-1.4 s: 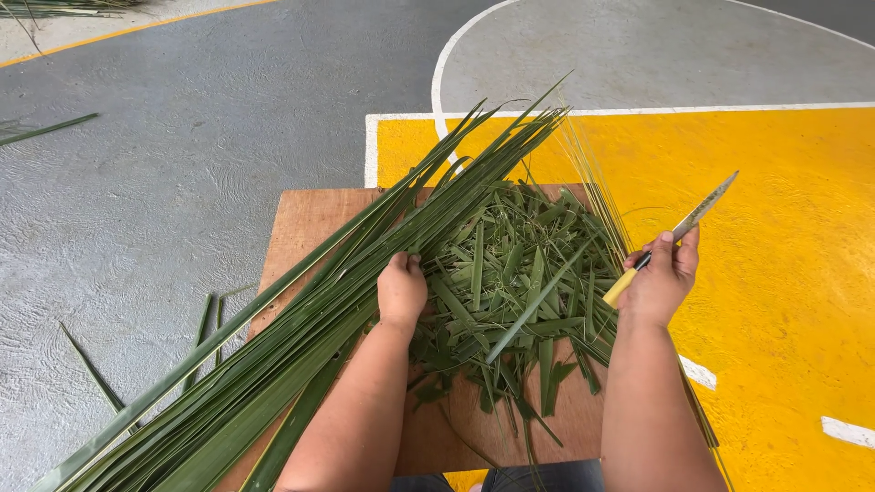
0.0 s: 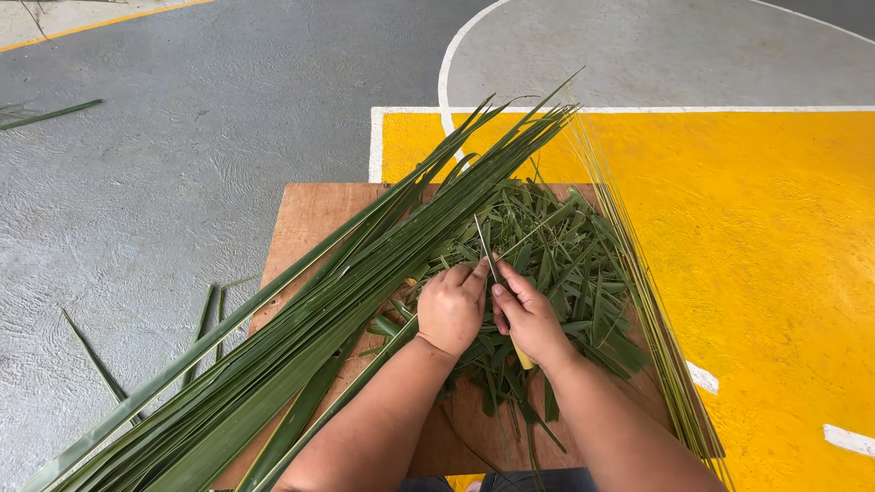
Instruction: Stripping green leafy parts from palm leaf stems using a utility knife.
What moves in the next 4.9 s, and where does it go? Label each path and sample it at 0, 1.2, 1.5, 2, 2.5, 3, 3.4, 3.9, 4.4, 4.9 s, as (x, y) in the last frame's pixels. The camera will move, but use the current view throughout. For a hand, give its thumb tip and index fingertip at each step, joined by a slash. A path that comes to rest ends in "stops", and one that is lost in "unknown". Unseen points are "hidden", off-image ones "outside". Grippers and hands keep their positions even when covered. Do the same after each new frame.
yellow-handled knife: (499, 284) (531, 291) (505, 281) (519, 267) (589, 252) (538, 278) (545, 274) (532, 288) (496, 307) (496, 285)
single long palm leaf: (407, 333) (465, 277) (463, 275) (472, 281) (475, 274) (469, 274) (455, 266) (479, 284) (470, 276) (476, 282)
left hand: (478, 283)/(486, 258) (479, 274)/(489, 277) (473, 271)/(482, 274) (481, 283)/(492, 284) (476, 278)/(485, 280) (478, 274)/(487, 279) (463, 263)/(474, 269) (484, 288)/(477, 295) (469, 285)/(464, 292) (476, 291)/(468, 295)
right hand: (495, 290)/(492, 259) (524, 279)/(524, 242) (501, 295)/(518, 243) (514, 280)/(522, 240) (581, 251)/(601, 222) (542, 266)/(519, 246) (546, 262)/(527, 240) (528, 270)/(512, 250) (489, 304)/(484, 274) (494, 297)/(493, 279)

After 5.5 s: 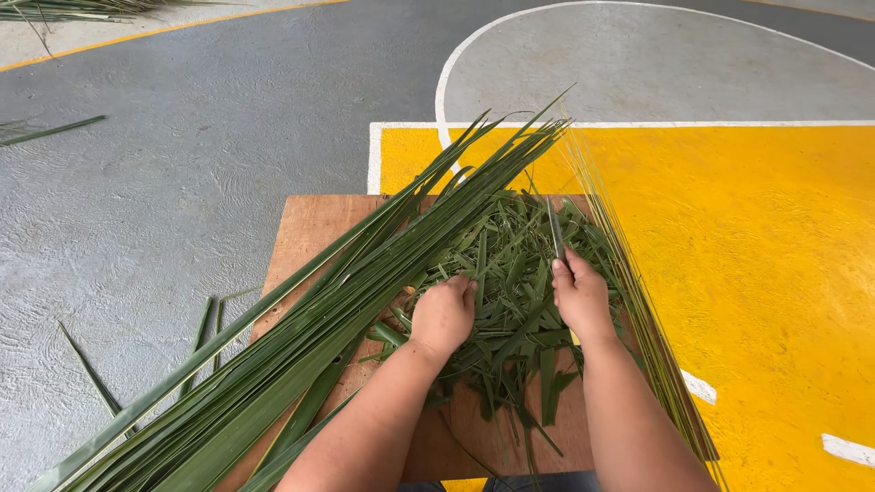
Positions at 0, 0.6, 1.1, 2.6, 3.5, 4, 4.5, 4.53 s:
yellow-handled knife: (562, 260) (494, 306) (493, 293) (509, 297) (515, 290) (524, 270) (573, 266) (574, 265)
left hand: (472, 284)/(467, 292) (471, 290)/(472, 284) (477, 297)/(474, 292) (480, 290)/(478, 289) (485, 290)/(484, 306) (488, 293)/(489, 311) (483, 295)/(482, 313) (481, 294)/(481, 312)
right hand: (552, 266)/(551, 247) (488, 305)/(477, 283) (489, 301)/(490, 283) (507, 288)/(497, 265) (511, 286)/(506, 267) (520, 282)/(525, 259) (565, 257)/(570, 238) (567, 257)/(572, 237)

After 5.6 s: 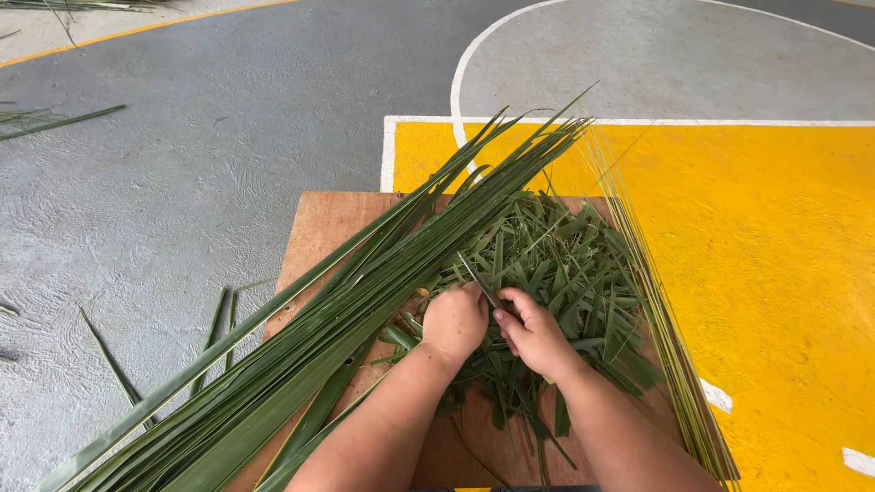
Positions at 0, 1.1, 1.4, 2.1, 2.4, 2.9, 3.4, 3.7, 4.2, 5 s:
yellow-handled knife: (496, 303) (528, 306) (528, 306) (509, 294) (512, 295) (571, 271) (546, 298) (546, 287) (516, 308) (507, 293)
single long palm leaf: (484, 291) (500, 290) (498, 288) (501, 291) (500, 291) (497, 288) (501, 293) (495, 288) (493, 283) (497, 291)
left hand: (481, 297)/(474, 303) (497, 302)/(488, 299) (494, 300)/(489, 289) (490, 311)/(489, 303) (492, 301)/(490, 299) (491, 298)/(491, 287) (503, 296)/(489, 296) (493, 288)/(486, 297) (494, 290)/(492, 292) (494, 289)/(494, 299)
right hand: (497, 314)/(493, 300) (523, 290)/(513, 279) (523, 294)/(509, 279) (507, 306)/(504, 296) (510, 306)/(511, 291) (562, 275)/(565, 265) (543, 277)/(528, 267) (550, 276)/(535, 253) (512, 301)/(502, 276) (505, 307)/(507, 283)

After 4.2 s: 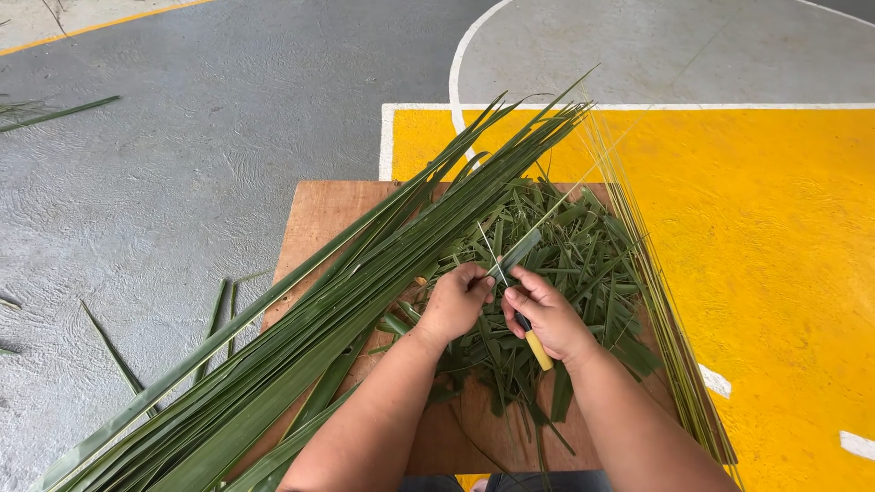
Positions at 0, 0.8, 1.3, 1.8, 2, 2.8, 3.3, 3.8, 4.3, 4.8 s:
yellow-handled knife: (514, 298) (505, 283) (555, 250) (510, 300) (508, 299) (502, 278) (564, 250) (540, 284) (507, 304) (500, 290)
left hand: (492, 281)/(490, 282) (492, 279)/(492, 290) (496, 290)/(493, 297) (491, 285)/(490, 284) (489, 284)/(489, 284) (484, 283)/(484, 284) (487, 286)/(484, 286) (496, 293)/(493, 297) (484, 275)/(481, 280) (476, 272)/(480, 278)
right hand: (510, 292)/(500, 266) (504, 298)/(506, 273) (545, 267)/(548, 247) (504, 297)/(494, 266) (504, 302)/(490, 276) (505, 296)/(506, 268) (558, 268)/(564, 232) (536, 275)/(524, 254) (505, 302)/(496, 269) (504, 312)/(494, 270)

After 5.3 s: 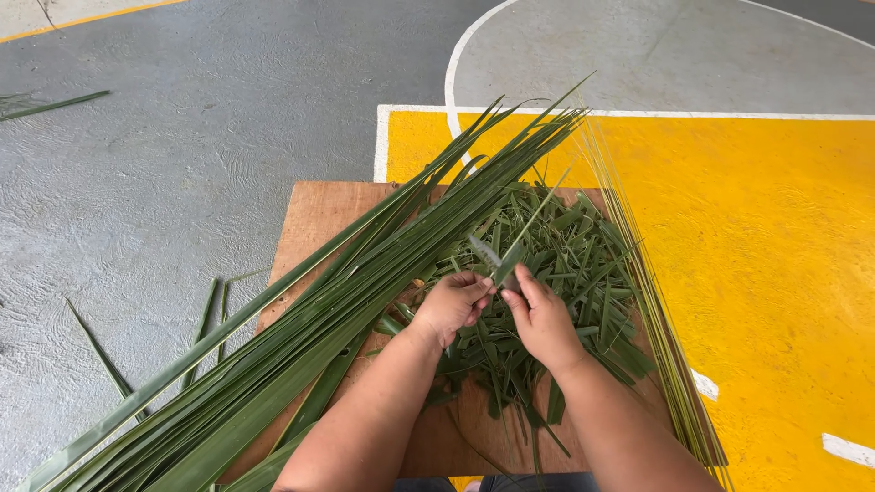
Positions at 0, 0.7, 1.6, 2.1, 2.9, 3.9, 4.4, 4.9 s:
yellow-handled knife: (509, 277) (521, 296) (500, 287) (531, 261) (560, 273) (493, 289) (510, 274) (564, 250)
right hand: (506, 295)/(515, 263) (519, 290)/(507, 263) (500, 303)/(497, 268) (529, 279)/(536, 249) (560, 258)/(547, 240) (493, 307)/(489, 274) (508, 292)/(512, 263) (556, 263)/(566, 230)

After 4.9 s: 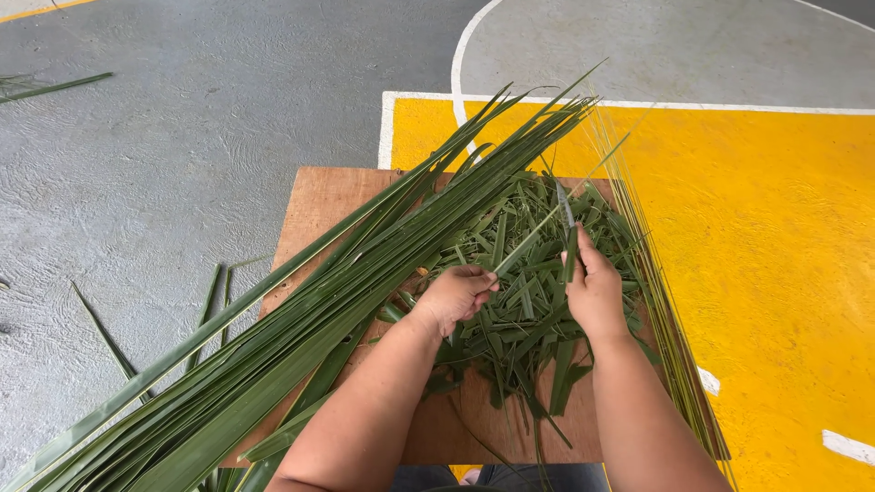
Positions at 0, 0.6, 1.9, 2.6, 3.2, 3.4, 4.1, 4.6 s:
yellow-handled knife: (573, 243) (508, 295) (576, 239) (508, 296) (504, 282) (507, 277) (543, 247) (542, 301)
right hand: (564, 256)/(575, 223) (504, 294)/(505, 257) (564, 254)/(593, 217) (506, 296)/(508, 247) (506, 299)/(507, 254) (506, 291)/(509, 254) (543, 265)/(551, 236) (529, 279)/(534, 235)

